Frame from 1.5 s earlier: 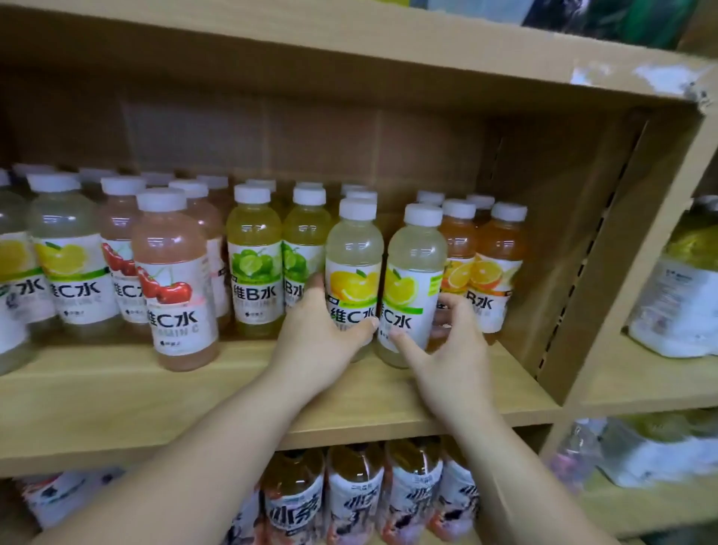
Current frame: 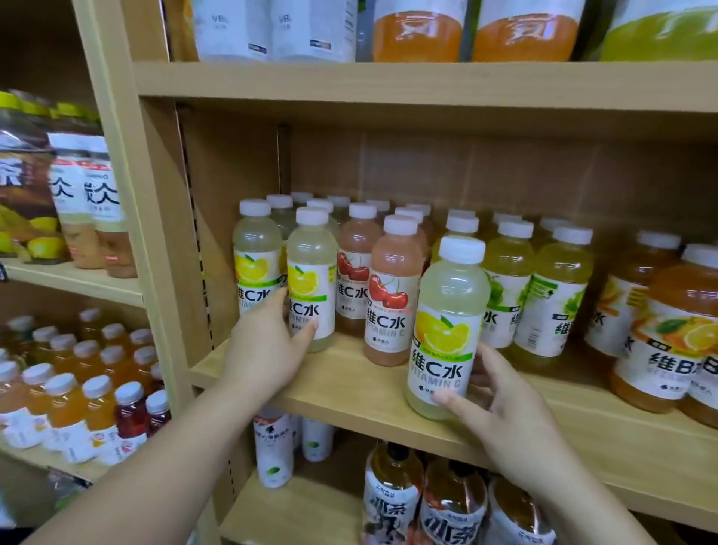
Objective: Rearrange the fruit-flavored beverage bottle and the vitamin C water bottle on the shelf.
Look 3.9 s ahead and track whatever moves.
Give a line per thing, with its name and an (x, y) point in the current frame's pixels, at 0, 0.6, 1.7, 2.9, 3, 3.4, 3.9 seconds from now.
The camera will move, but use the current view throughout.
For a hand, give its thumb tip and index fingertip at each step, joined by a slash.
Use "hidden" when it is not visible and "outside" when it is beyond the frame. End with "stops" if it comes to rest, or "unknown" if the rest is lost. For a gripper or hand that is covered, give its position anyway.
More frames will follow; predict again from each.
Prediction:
lemon vitamin C water bottle: (448, 329) (439, 326) (242, 289) (230, 281) stops
left hand: (315, 322)/(299, 298) (320, 314)/(281, 283) (225, 353)/(212, 300) (250, 363)/(245, 309) (279, 369)/(277, 321) (363, 337)/(364, 285) (377, 363)/(370, 310)
right hand: (428, 393)/(446, 335) (427, 394)/(432, 345) (236, 350)/(261, 333) (339, 319)/(363, 295) (378, 319)/(419, 301) (381, 336)/(409, 314) (437, 387)/(449, 370)

